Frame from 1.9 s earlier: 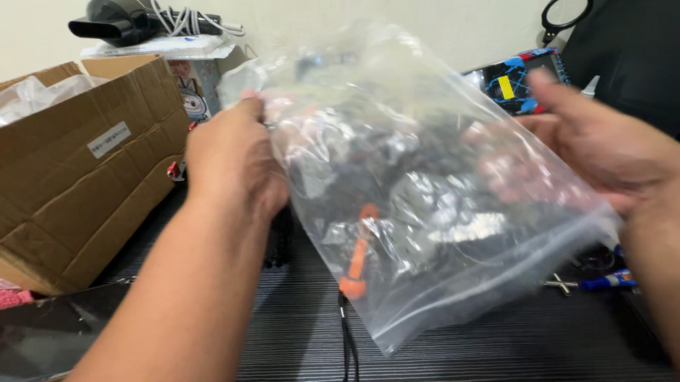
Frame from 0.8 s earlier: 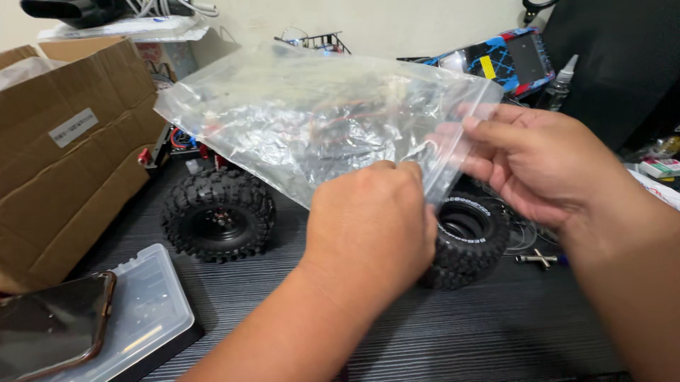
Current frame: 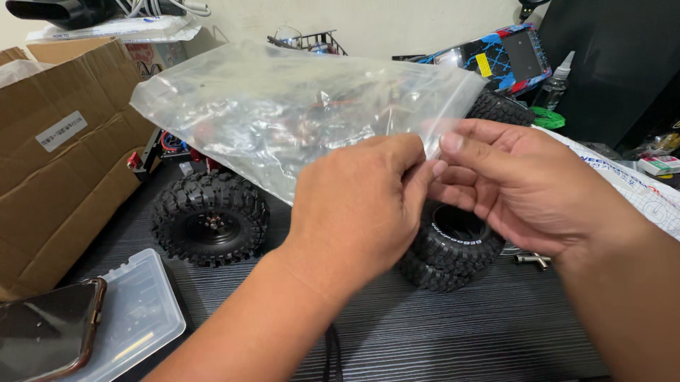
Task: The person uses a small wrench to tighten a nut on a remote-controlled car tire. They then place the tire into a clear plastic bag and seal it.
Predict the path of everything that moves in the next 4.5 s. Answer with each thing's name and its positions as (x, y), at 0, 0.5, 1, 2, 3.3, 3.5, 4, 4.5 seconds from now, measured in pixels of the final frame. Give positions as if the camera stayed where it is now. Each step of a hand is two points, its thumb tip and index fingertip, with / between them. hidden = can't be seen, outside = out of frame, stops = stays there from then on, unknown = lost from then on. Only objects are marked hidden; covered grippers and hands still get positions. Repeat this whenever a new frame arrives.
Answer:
clear plastic zip bag: (308, 109) (307, 111) (305, 110) (294, 114) (283, 111) (285, 108) (285, 107) (287, 113)
black RC tire with white lettering: (501, 109) (501, 109) (501, 109) (501, 109) (528, 91) (569, 68) (469, 206) (469, 206)
left hand: (433, 168)/(413, 175) (425, 158)/(404, 178) (426, 166)/(402, 172) (411, 163)/(381, 172) (413, 159)/(385, 166) (410, 162)/(383, 167) (406, 159)/(378, 167) (395, 149)/(367, 153)
right hand: (452, 135)/(427, 138) (445, 154)/(419, 153) (460, 149)/(445, 142) (435, 283)/(445, 181) (512, 80)/(526, 80) (557, 87)/(567, 49) (470, 232)/(467, 142) (456, 122)/(452, 100)

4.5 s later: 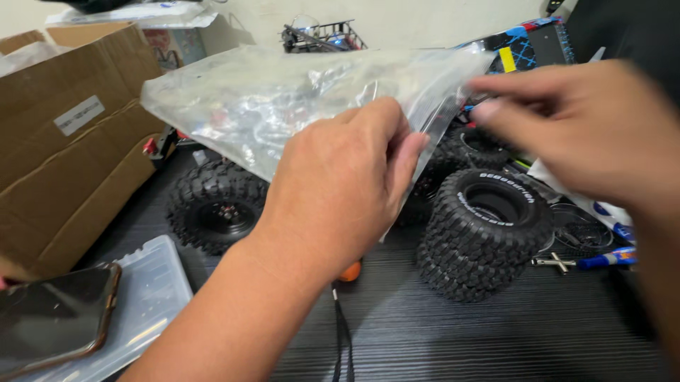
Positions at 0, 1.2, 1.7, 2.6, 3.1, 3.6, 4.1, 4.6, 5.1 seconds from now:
clear plastic zip bag: (313, 101) (320, 104) (273, 97) (267, 106) (402, 64) (374, 106) (349, 94) (337, 106) (345, 128)
black RC tire with white lettering: (478, 249) (497, 128) (480, 108) (513, 128) (500, 116) (467, 107) (433, 95) (419, 108) (413, 101)
black RC tire with white lettering: (495, 209) (546, 167) (494, 178) (481, 147) (446, 132) (419, 124) (389, 108) (371, 118) (364, 114)
left hand: (424, 143)/(394, 146) (415, 147)/(413, 139) (426, 93)/(429, 67) (450, 107)/(465, 7) (458, 156)/(384, 56) (306, 116)/(369, 116) (423, 152)/(438, 133) (399, 180)/(359, 127) (435, 232)/(440, 218)
right hand: (485, 117)/(481, 94) (543, 160)/(522, 130) (477, 185)/(506, 102) (438, 172)/(515, 73) (444, 154)/(520, 48) (422, 135)/(460, 59) (400, 146)/(441, 58) (386, 171)/(434, 62) (374, 152)/(418, 50)

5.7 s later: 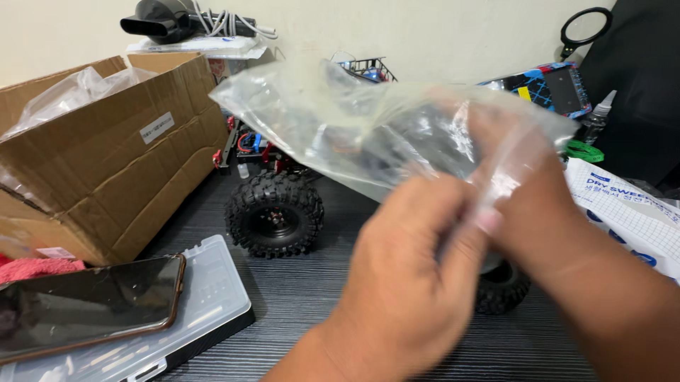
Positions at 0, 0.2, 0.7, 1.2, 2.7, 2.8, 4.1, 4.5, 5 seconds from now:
clear plastic zip bag: (388, 127) (416, 140) (460, 143) (387, 233) (465, 262) (462, 257) (472, 235) (476, 240) (471, 245)
black RC tire with white lettering: (441, 136) (458, 111) (466, 142) (450, 219) (463, 233) (467, 231) (443, 205) (446, 199) (431, 199)
black RC tire with white lettering: (409, 149) (437, 134) (450, 170) (444, 244) (458, 246) (462, 245) (426, 207) (429, 204) (412, 207)
left hand: (481, 216)/(464, 212) (480, 218)/(464, 228) (564, 267)/(541, 255) (594, 379)/(533, 367) (411, 327)/(310, 293) (389, 316)/(291, 289) (386, 244)/(360, 242) (441, 274)/(426, 267) (341, 212)/(403, 224)
right hand: (434, 164)/(429, 107) (441, 142)/(476, 77) (469, 188)/(459, 109) (448, 280)/(407, 208) (449, 228)/(453, 183) (452, 226)/(456, 180) (439, 199)/(450, 176) (426, 185)/(469, 134) (435, 195)/(453, 161)

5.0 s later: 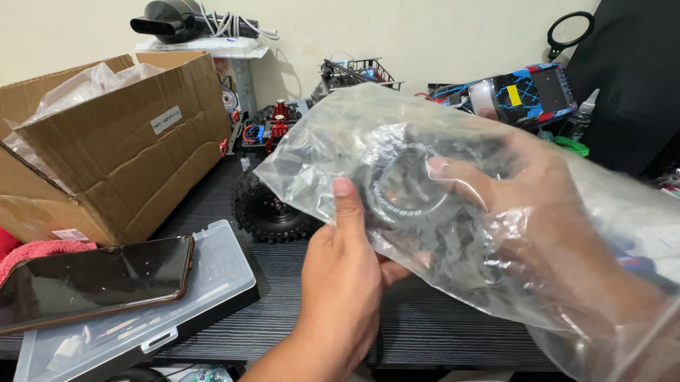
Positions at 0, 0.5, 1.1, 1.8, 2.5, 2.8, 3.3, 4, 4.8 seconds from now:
clear plastic zip bag: (467, 212) (464, 226) (465, 235) (460, 244) (469, 261) (466, 249) (473, 229) stops
black rubber RC tire: hidden hidden hidden hidden hidden hidden hidden (495, 230) (542, 220)
black RC tire with white lettering: (430, 175) (438, 179) (424, 190) (404, 193) (376, 216) (364, 197) (353, 188) stops
black RC tire with white lettering: (412, 183) (423, 190) (419, 202) (394, 203) (368, 228) (356, 202) (346, 189) stops
left hand: (349, 179)/(405, 194) (376, 221)/(395, 265) (381, 202)/(404, 237) (399, 257)/(410, 273) (347, 224)/(386, 236) (334, 230)/(377, 234) (331, 218)/(376, 215) (327, 213)/(373, 214) (335, 209)/(384, 210)
right hand: (434, 168)/(451, 140) (440, 194)/(459, 140) (419, 228)/(445, 140) (407, 229)/(409, 143) (398, 240)/(402, 155) (432, 236)/(422, 158) (591, 232)/(600, 201) (560, 231)/(511, 224) (604, 278)/(578, 205)

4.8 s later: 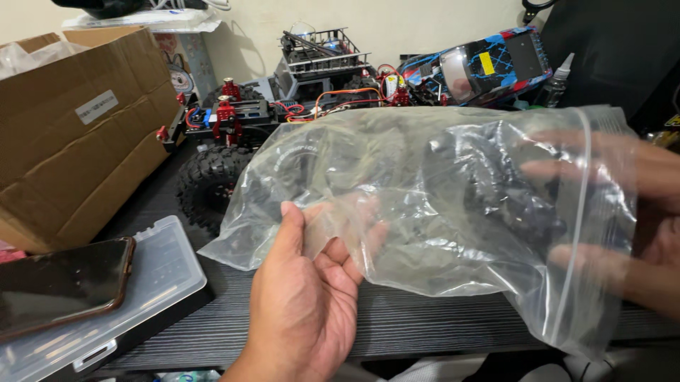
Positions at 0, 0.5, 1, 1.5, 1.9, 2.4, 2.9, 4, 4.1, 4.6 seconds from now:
clear plastic zip bag: (430, 210) (423, 210) (429, 213) (437, 224) (440, 226) (437, 233) (435, 245) (419, 246) (413, 248) (409, 250)
black rubber RC tire: (505, 196) (449, 198) (405, 192) (370, 194) (368, 191) (359, 200) (361, 210) (350, 219) (345, 221) (341, 225)
left hand: (284, 201)/(338, 199) (301, 204)/(342, 196) (324, 211)/(353, 201) (389, 243)/(384, 209) (353, 230)/(367, 241) (379, 254)/(387, 332) (312, 219)/(299, 222) (347, 262)/(312, 269) (333, 250)/(311, 267) (312, 247)/(310, 272)
right hand: (565, 254)/(540, 179) (447, 246)/(421, 176) (433, 250)/(401, 137) (398, 202)/(354, 154) (402, 198)/(395, 163) (388, 224)/(360, 169) (385, 229)/(369, 177) (375, 238)/(364, 181) (366, 249)/(353, 191) (361, 258)/(344, 203)

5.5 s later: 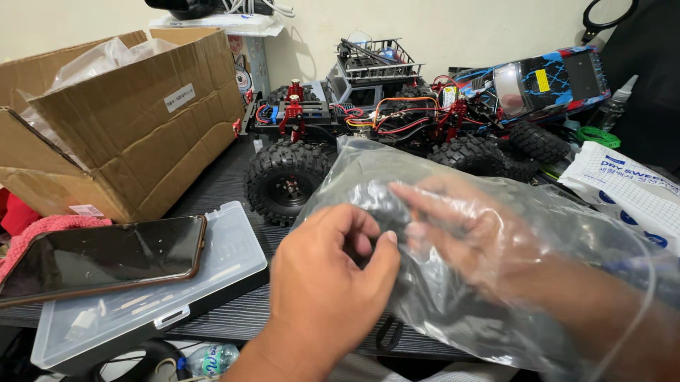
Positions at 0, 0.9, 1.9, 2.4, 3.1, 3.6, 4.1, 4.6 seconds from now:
clear plastic zip bag: (478, 255) (492, 250) (496, 243) (491, 247) (492, 257) (476, 258) (458, 264) (453, 269)
black knobby RC tire: (539, 142) (540, 142) (517, 149) (637, 143) (564, 283) (504, 238) (469, 235) (447, 239)
left hand: (390, 240)/(374, 243) (406, 235)/(395, 220) (408, 236)/(397, 221) (410, 239)/(396, 222) (415, 248)/(380, 193) (409, 277)/(348, 219) (405, 252)/(366, 278) (406, 273)/(373, 298)
right hand: (415, 230)/(397, 196) (544, 155)/(563, 131) (520, 143)/(526, 156) outside/(642, 148) (617, 262)/(571, 279) (498, 265)/(499, 211) (462, 269)/(451, 210) (453, 272)/(441, 214)

